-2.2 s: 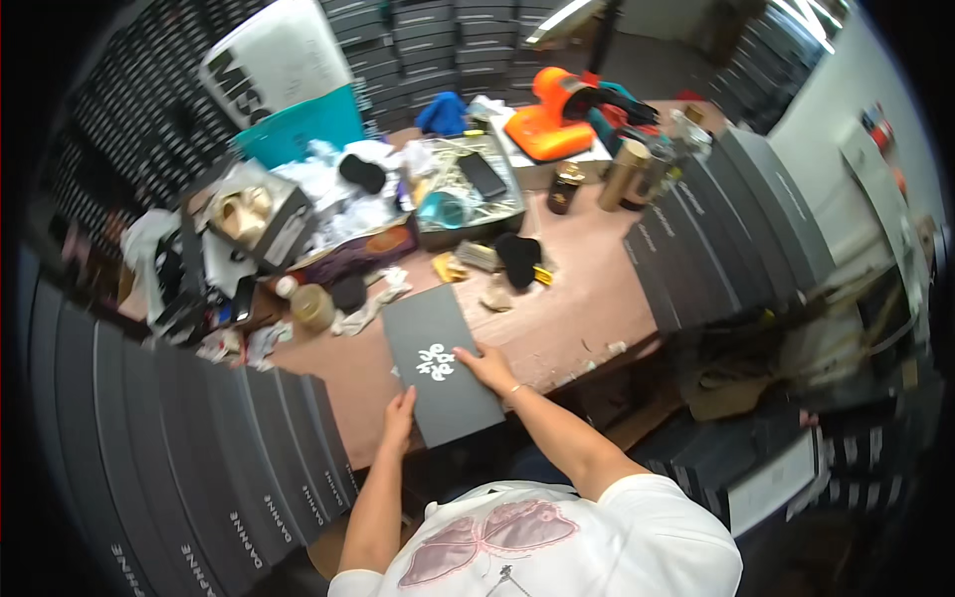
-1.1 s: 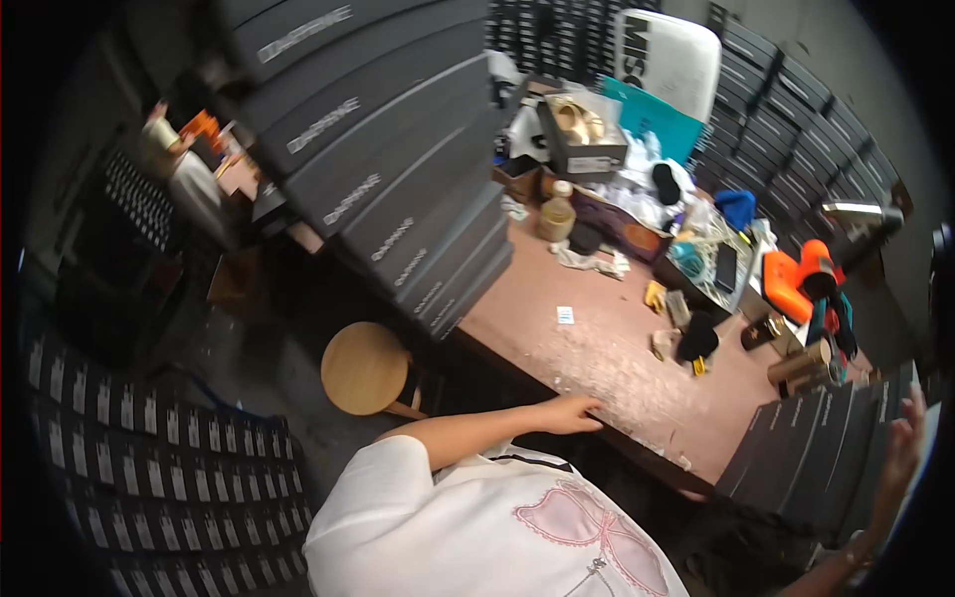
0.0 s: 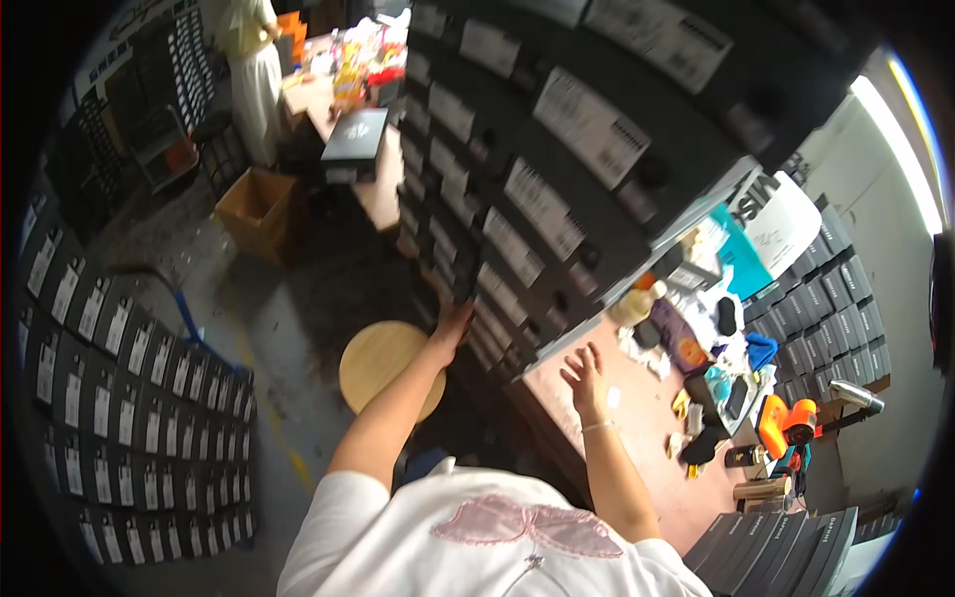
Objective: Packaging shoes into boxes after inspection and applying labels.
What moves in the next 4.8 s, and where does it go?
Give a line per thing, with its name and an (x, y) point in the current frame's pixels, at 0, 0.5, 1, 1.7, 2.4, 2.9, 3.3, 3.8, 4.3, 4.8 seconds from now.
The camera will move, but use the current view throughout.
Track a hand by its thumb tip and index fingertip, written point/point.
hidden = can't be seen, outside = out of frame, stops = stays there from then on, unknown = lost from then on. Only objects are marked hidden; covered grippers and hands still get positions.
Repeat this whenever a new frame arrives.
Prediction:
open gray shoebox: (689, 260) (689, 260) (689, 260) (682, 244) (748, 338) (662, 419) (688, 421) stops
cream high-heeled shoe with bow: (688, 231) (688, 231) (688, 231) (688, 231) (755, 328) (669, 399) (687, 396) (687, 410) stops
cream high-heeled shoe with bow: (703, 244) (703, 244) (703, 244) (703, 244) (761, 349) (671, 420) (684, 412) stops
strip of labels on blue backing: (715, 380) (715, 380) (715, 380) (715, 380) (715, 380) (715, 380) (715, 380) (706, 388) (707, 395) (693, 405)
white wrapping tissue sheet: hidden hidden hidden (704, 229) (786, 322) (702, 400) (713, 399) hidden hidden hidden
left hand: (467, 299)/(467, 304) (490, 322)/(482, 316) (527, 408)/(527, 403) (569, 421)/(563, 419) (691, 374)/(677, 342) (647, 457)/(644, 443) (690, 433)/(689, 419) (723, 380)/(717, 383) (727, 381)/(727, 387) (734, 386)/(730, 389)

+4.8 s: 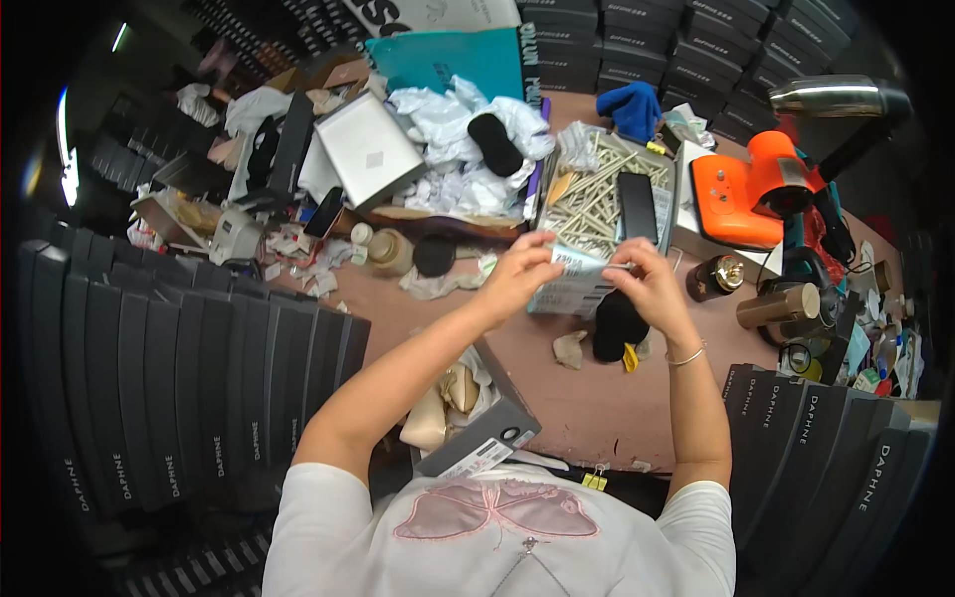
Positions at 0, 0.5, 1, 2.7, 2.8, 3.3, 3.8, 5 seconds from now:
open gray shoebox: (475, 415) (475, 415) (463, 403) (413, 379) (414, 379) (414, 376) (411, 376) (449, 374)
cream high-heeled shoe with bow: (425, 418) (425, 418) (419, 383) (377, 361) (379, 361) (382, 357) (383, 356) (429, 377)
cream high-heeled shoe with bow: (458, 387) (458, 387) (453, 385) (405, 346) (406, 346) (410, 342) (411, 341) (458, 362)
strip of labels on blue backing: (571, 281) (607, 261) (573, 264) stops
white barcode label: hidden hidden (609, 344) (418, 413) (417, 414) (417, 412) (415, 413) hidden
white wrapping tissue sheet: hidden hidden (456, 371) hidden hidden hidden hidden (461, 333)
left hand: (559, 264)/(566, 262) (599, 226)/(587, 218) (467, 455)/(457, 427) (414, 447)/(396, 381) (415, 441)/(396, 380) (414, 432)/(395, 380) (413, 432)/(395, 380) (433, 412)/(420, 387)
right hand: (611, 273)/(616, 267) (669, 241)/(672, 234) (632, 348)/(641, 339) (421, 417)/(438, 397) (420, 418)/(437, 395) (419, 416)/(434, 394) (417, 412)/(430, 393) (495, 435)/(509, 396)

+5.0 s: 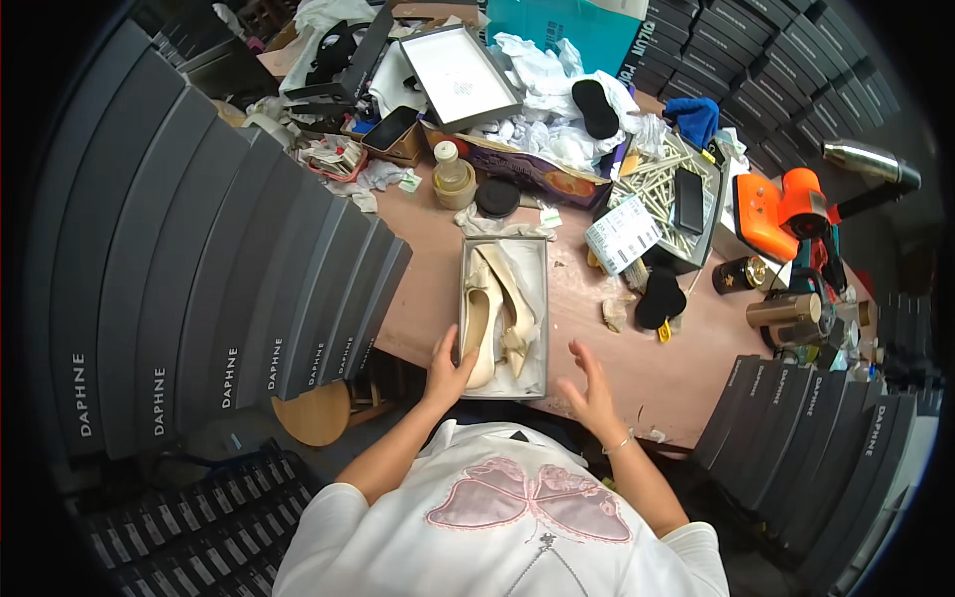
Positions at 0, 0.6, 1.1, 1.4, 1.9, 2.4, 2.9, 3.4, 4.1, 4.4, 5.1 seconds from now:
cream high-heeled shoe with bow: (479, 318) (461, 300) (438, 290) (438, 290) (438, 290) (438, 290) (438, 299) (443, 323) (449, 330) (436, 327) (492, 371)
cream high-heeled shoe with bow: (513, 306) (536, 299) (584, 325) (577, 323) (577, 323) (577, 323) (596, 338) (558, 317) (533, 337) (529, 332) (482, 292)
crumpled white tissue paper: hidden hidden (499, 301) (495, 314) (456, 337) (569, 213) (578, 245) stops
white wrapping tissue sheet: (522, 276) (522, 276) (522, 276) (531, 288) (520, 292) (513, 315) stops
left hand: (480, 356)/(464, 329) (441, 333)/(446, 303) (514, 352)/(518, 321) (496, 355)/(499, 344) (450, 329)/(459, 315) (486, 353)/(494, 334) (432, 301)/(427, 293) (450, 296)/(496, 339) (454, 312)/(511, 327) (456, 314)/(496, 315) (489, 310)/(521, 326)
right hand: (551, 383)/(569, 344) (558, 299)/(556, 293) (595, 324)/(603, 324) (524, 296)/(514, 266) (566, 263)/(556, 227) (615, 238)/(622, 213) (615, 349)/(616, 336) (572, 318)/(576, 295) (566, 376)/(544, 333) (539, 351)/(537, 323) (557, 326)/(562, 310)

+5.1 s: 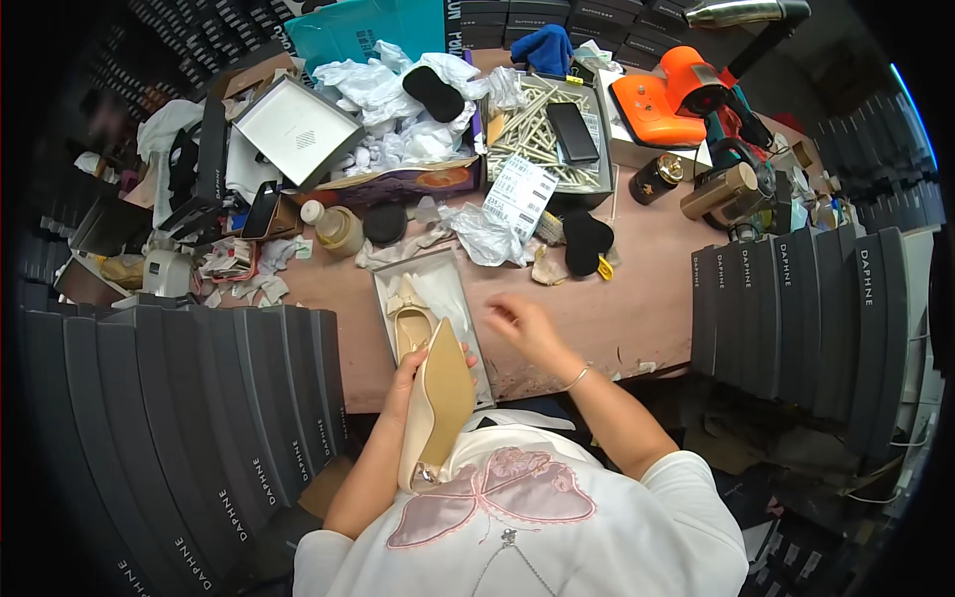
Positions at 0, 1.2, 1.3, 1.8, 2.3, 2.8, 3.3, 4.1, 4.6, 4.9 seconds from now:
cream high-heeled shoe with bow: (437, 403) (378, 407) (377, 407) (377, 403) (380, 406) (377, 408) (415, 405) (416, 411) stops
small stained wiping cloth: (548, 266) (354, 233) (321, 197) (317, 199) (418, 170) hidden hidden hidden hidden hidden
clear plastic bottle with white cap: (333, 225) (333, 225) (333, 225) (328, 227) (367, 200) (332, 223) stops
left hand: (411, 345)/(451, 342) (355, 365)/(385, 347) (354, 365)/(384, 348) (353, 363)/(381, 346) (350, 367)/(382, 348) (344, 370)/(380, 349) (391, 346)/(417, 322) (380, 357)/(419, 341) stops
right hand: (486, 325)/(486, 306) (359, 257)/(352, 236) (330, 223)/(320, 205) (336, 219)/(315, 198) (395, 181)/(401, 165) (356, 262)/(351, 249) (414, 378)/(423, 372) (424, 401)/(397, 390) (405, 392)/(385, 379) (407, 416)/(379, 405)

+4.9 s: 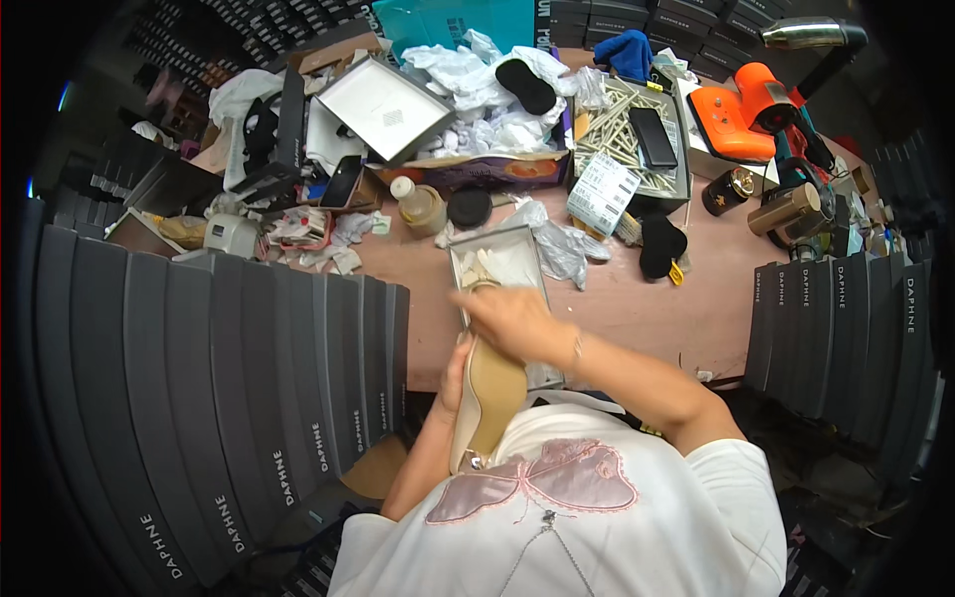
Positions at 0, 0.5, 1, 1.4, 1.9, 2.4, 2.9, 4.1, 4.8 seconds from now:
cream high-heeled shoe with bow: (489, 396) (465, 371) (421, 319) stops
cream high-heeled shoe with bow: (479, 275) (479, 275) (482, 302) (495, 348) (499, 377) (493, 373) (491, 368) (442, 387) (455, 352)
white wrapping tissue sheet: (516, 269) (516, 269) (516, 269) (516, 269) (516, 269) (516, 269) (516, 269) (459, 280) (530, 281)
small stained wiping cloth: hidden hidden (563, 300) (525, 235) (499, 248) hidden hidden (637, 305) (637, 305)
left hand: (462, 337)/(495, 325) (431, 318)/(465, 300) (507, 354)/(493, 349) (434, 388)/(478, 368) (488, 318)/(521, 308) (476, 328)/(517, 318) (467, 321)/(513, 321) (444, 382)/(467, 374) (451, 346)/(456, 338)
right hand: (484, 395)/(459, 382) (506, 289)/(496, 263) (564, 277)/(545, 267) (530, 217)/(515, 217) (496, 246)/(494, 242) (500, 332)/(476, 308) (494, 358)/(466, 341) (465, 313)/(461, 320) (515, 323)/(499, 293)

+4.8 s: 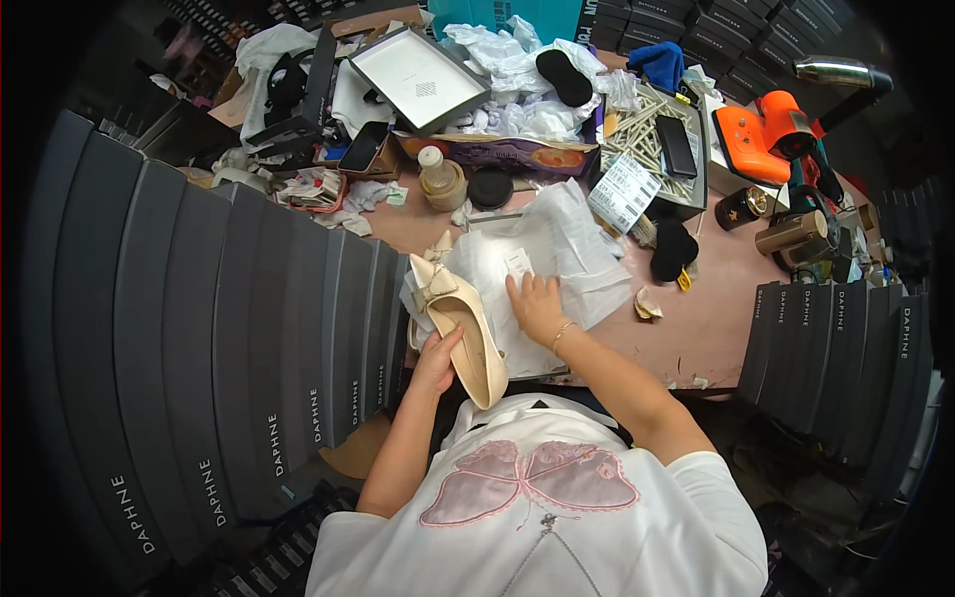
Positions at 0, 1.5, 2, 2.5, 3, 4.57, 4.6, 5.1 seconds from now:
cream high-heeled shoe with bow: (439, 248) (439, 248) (439, 248) (439, 248) hidden (435, 292) stops
cream high-heeled shoe with bow: (461, 331) (476, 329) (490, 334) (492, 329) (510, 325) (595, 301) stops
white wrapping tissue sheet: (545, 269) (494, 283) stops
white cardboard shoe insert: hidden (481, 337) (482, 337) (490, 354) (491, 307) hidden hidden hidden
white cardboard shoe insert: hidden hidden hidden (535, 310) hidden (500, 274) (500, 276) (474, 312)
left hand: (458, 325)/(463, 317) (445, 312)/(491, 308) (476, 325)/(486, 313) (487, 337)/(489, 313) (481, 323)/(512, 311) (416, 319)/(402, 299) (421, 318)/(406, 300) (434, 323)/(438, 315)
right hand: (523, 310)/(511, 278) (518, 331)/(509, 321) (508, 350)/(489, 328) (498, 372)/(493, 357) (504, 328)/(504, 320) (519, 270)/(509, 257) (519, 275)/(509, 261) (493, 324)/(484, 307)

